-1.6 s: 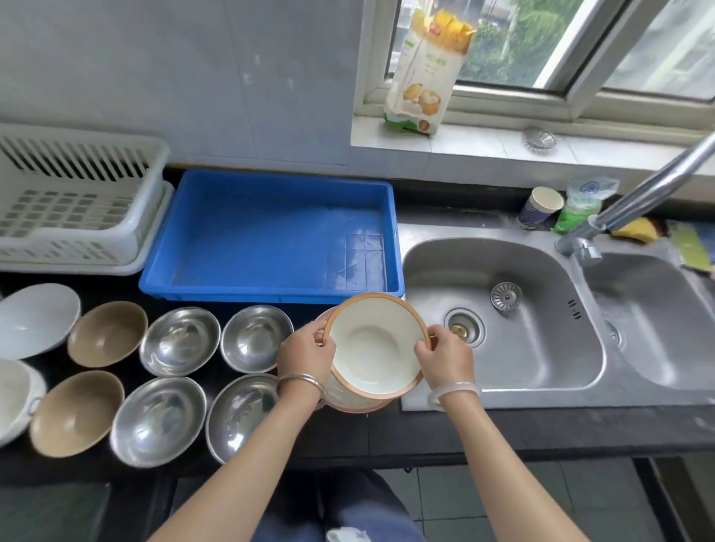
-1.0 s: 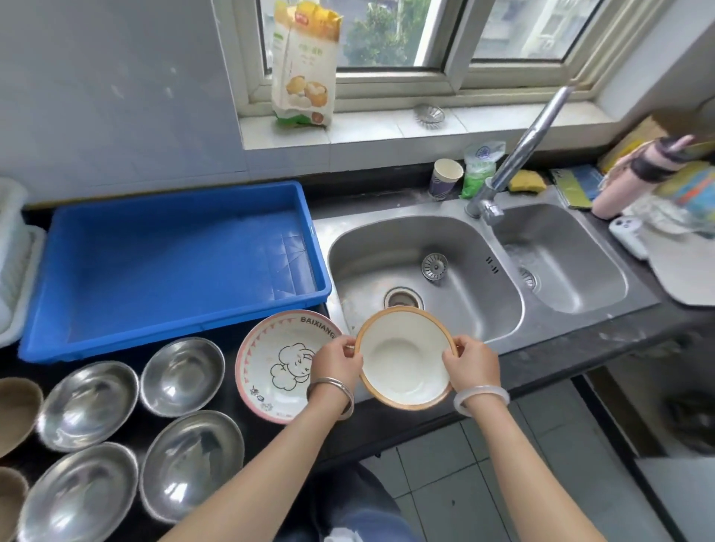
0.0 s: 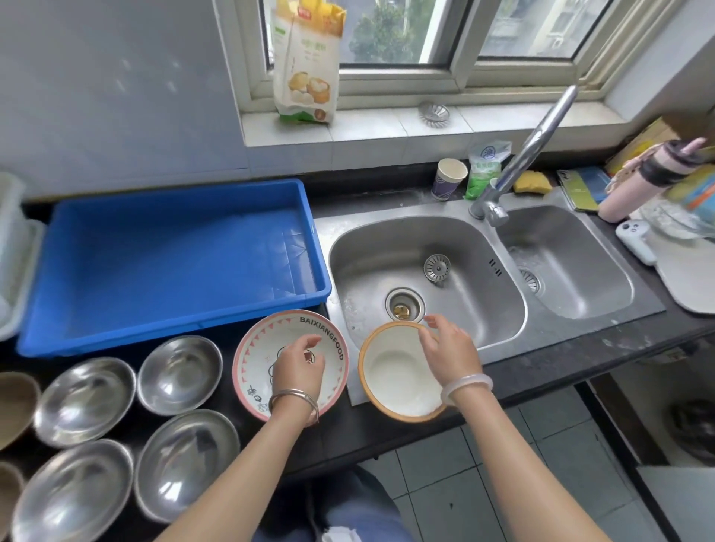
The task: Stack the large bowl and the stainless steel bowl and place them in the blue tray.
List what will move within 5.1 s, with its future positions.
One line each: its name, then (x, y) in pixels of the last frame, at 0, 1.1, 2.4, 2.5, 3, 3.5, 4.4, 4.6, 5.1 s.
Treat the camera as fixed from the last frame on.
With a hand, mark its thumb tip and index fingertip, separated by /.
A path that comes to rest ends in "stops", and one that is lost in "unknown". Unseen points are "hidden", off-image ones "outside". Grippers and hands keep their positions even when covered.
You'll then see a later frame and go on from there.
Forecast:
white bowl with orange rim: (402, 372) (402, 372) (402, 372) (402, 372) (402, 372) (402, 372) (402, 372) (406, 372) (394, 357)
large pink-rimmed elephant bowl: (285, 361) (269, 341) (126, 269) (125, 269) (105, 245) (103, 238) (105, 253) stops
left hand: (318, 351)/(317, 333) (206, 374)/(208, 344) (92, 298)/(98, 284) (92, 301)/(101, 288) (78, 277)/(92, 275) (79, 272)/(92, 268) (335, 338)/(333, 322) (372, 363)/(371, 343) (354, 344)/(361, 335)
right hand: (423, 328)/(423, 317) (315, 307)/(309, 305) (183, 274)/(189, 267) (178, 281)/(186, 268) (159, 258)/(172, 246) (160, 249)/(172, 241) (390, 323)/(387, 310) (441, 360)/(447, 335) (439, 356)/(431, 338)

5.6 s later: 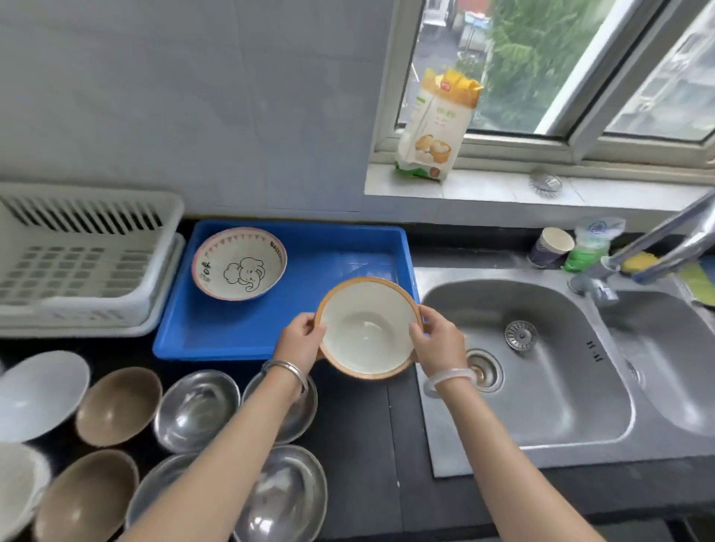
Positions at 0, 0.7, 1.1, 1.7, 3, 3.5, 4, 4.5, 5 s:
white bowl with orange rim: (369, 329) (242, 254) stops
stainless steel bowl: (288, 407) (288, 407) (288, 407) (288, 407) (314, 391) (307, 427) (303, 428) (303, 387) (328, 293)
stainless steel bowl: (281, 495) (281, 495) (281, 495) (281, 495) (297, 465) (297, 464) (310, 467) (309, 429) (332, 324)
left hand: (321, 325)/(328, 322) (202, 264)/(208, 255) (202, 268)/(208, 256) (212, 288)/(203, 275) (265, 435)/(269, 427) (265, 426)/(267, 414) (268, 438)/(267, 415) (267, 386)/(268, 370) (297, 293)/(297, 290)
right hand: (415, 325)/(405, 312) (282, 247)/(274, 251) (277, 248)/(272, 251) (281, 259)/(280, 255) (349, 386)/(338, 385) (336, 409)/(334, 408) (335, 412)/(336, 406) (338, 380)/(333, 371) (359, 285)/(357, 287)

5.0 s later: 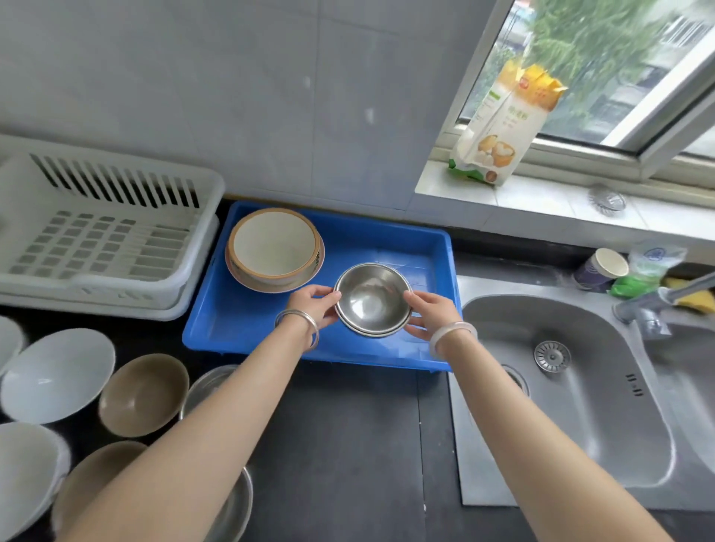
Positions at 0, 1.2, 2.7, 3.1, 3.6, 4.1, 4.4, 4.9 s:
stainless steel bowl: (372, 298) (357, 259) (362, 244) stops
stainless steel bowl: (372, 332) (360, 284) (368, 283) (368, 283) (368, 283) (368, 283) (368, 283) hidden
stainless steel bowl: (208, 390) (208, 390) (226, 409) (239, 405) (229, 484) (230, 482) (251, 415) (352, 263)
stainless steel bowl: (232, 505) hidden (207, 498) (213, 493) (237, 513) (254, 502) (271, 440) (356, 295)
left hand: (339, 295)/(338, 291) (343, 272)/(338, 267) (198, 535)/(163, 518) outside/(155, 531) (176, 522)/(187, 503) (187, 516)/(186, 499) (203, 438)/(202, 425) (316, 268)/(320, 261)
right hand: (404, 292)/(399, 294) (382, 273)/(379, 266) (256, 403)/(263, 379) (275, 397)/(267, 379) (262, 443)/(248, 440) (258, 450)/(254, 431) (285, 386)/(274, 375) (381, 260)/(377, 256)

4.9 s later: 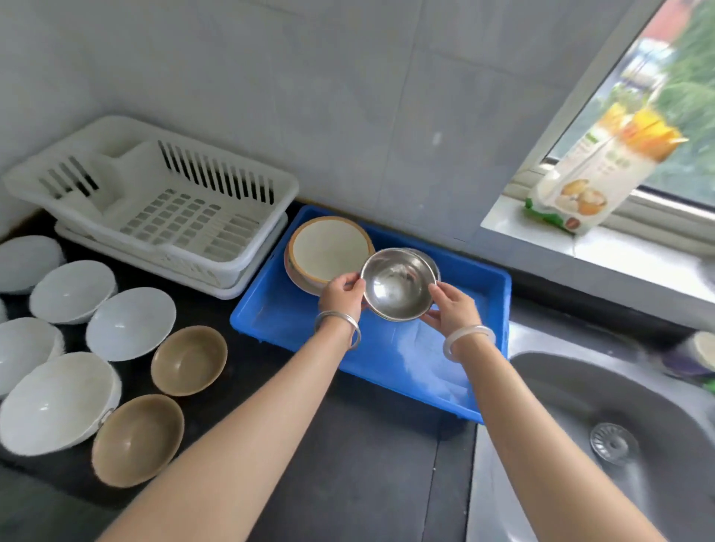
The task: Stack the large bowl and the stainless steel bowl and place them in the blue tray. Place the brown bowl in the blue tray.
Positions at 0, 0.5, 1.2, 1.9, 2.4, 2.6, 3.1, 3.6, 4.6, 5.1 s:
stainless steel bowl: (398, 284) (410, 264) stops
stainless steel bowl: (397, 316) (408, 291) (410, 293) hidden hidden hidden hidden hidden hidden hidden
brown bowl: (189, 360) (189, 360) (189, 360) (189, 360) (189, 360) (191, 359) (182, 366) (158, 427) (253, 338) (428, 312)
brown bowl: (137, 439) (137, 439) (137, 439) (137, 439) (137, 439) (151, 433) (166, 431) (187, 455) (268, 367) (423, 341)
left hand: (361, 281)/(367, 275) (382, 266)/(388, 257) (388, 282)/(388, 262) (313, 342)/(305, 319) (142, 464)/(109, 433) (126, 480)/(86, 452) (129, 475)/(107, 441) (123, 453)/(120, 435) (220, 354)/(223, 340) (400, 316)/(402, 304)
right hand: (429, 288)/(425, 283) (438, 268)/(431, 268) (436, 276)/(435, 271) (368, 327)/(360, 325) (219, 366)/(234, 344) (213, 367)/(228, 345) (220, 361)/(218, 352) (191, 403)/(192, 394) (289, 328)/(285, 322) (453, 330)/(448, 321)

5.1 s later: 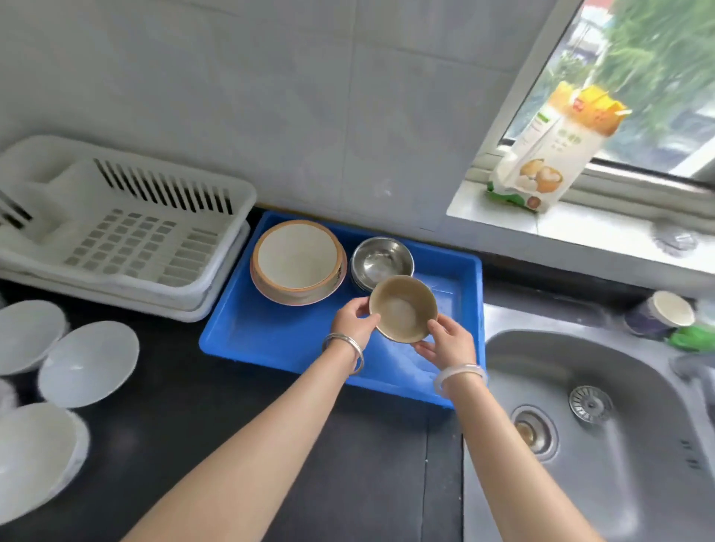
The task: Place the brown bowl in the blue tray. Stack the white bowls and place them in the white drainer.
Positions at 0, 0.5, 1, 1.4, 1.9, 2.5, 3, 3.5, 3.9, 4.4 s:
brown bowl: (402, 308) (434, 306) (438, 283) stops
brown bowl: (401, 336) (430, 330) (433, 306) (434, 302) hidden hidden hidden hidden hidden hidden
larger white bowl: (37, 460) (37, 460) (37, 460) (37, 460) (37, 460) (37, 460) (53, 447) (57, 459) (27, 467) (89, 469)
white bowl: (88, 363) (88, 363) (88, 363) (88, 363) (88, 363) (88, 363) (104, 360) (25, 407) (17, 460) (31, 454)
left hand: (375, 317)/(376, 303) (414, 319)/(414, 308) (421, 300)/(427, 289) (422, 296)/(434, 292) (386, 318)/(386, 309) (71, 478)/(42, 458) (16, 508)/outside outside outside outside
right hand: (429, 323)/(424, 314) (448, 331)/(449, 321) (447, 309)/(445, 300) (452, 302)/(449, 293) (437, 323)/(428, 320) (156, 378)/(161, 364) (139, 372)/(140, 355) (70, 392)/(68, 377) (63, 422)/(50, 428) (69, 429)/(78, 406)

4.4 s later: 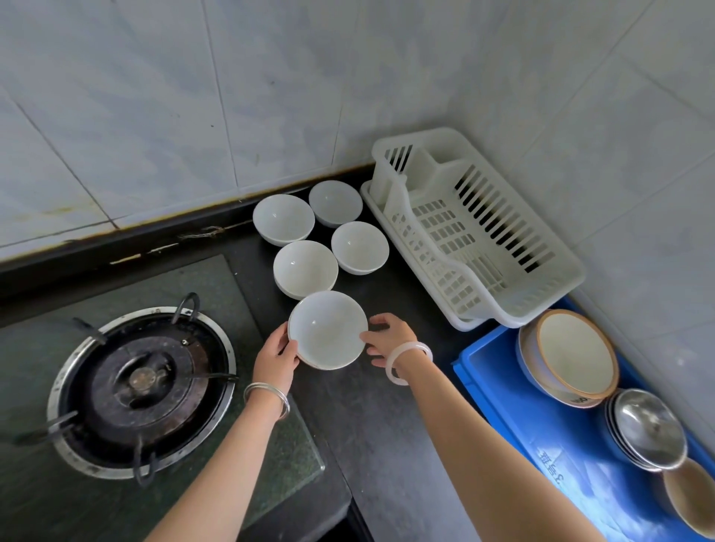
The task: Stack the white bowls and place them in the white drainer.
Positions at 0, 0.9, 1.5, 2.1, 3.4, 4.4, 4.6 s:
larger white bowl: (326, 362) (417, 270) (444, 228) (444, 229) (447, 215) stops
white bowl: (327, 329) (432, 231) (457, 198) (454, 201) (456, 195) stops
white bowl: (360, 247) (360, 247) (360, 247) (360, 247) (358, 247) (306, 259) (308, 263)
white bowl: (305, 269) (305, 269) (305, 269) (305, 269) (305, 271) (307, 294) (308, 297)
left hand: (295, 344)/(294, 321) (397, 232)/(400, 219) (431, 199)/(439, 193) (430, 203)/(431, 189) (289, 286)/(274, 254) (274, 264)/(276, 259) (281, 276)/(274, 266)
right hand: (360, 336)/(367, 323) (466, 243)/(467, 232) (480, 210)/(480, 208) (475, 209)/(473, 210) (376, 261)/(381, 256) (338, 253)/(330, 257) (336, 258)/(330, 262)

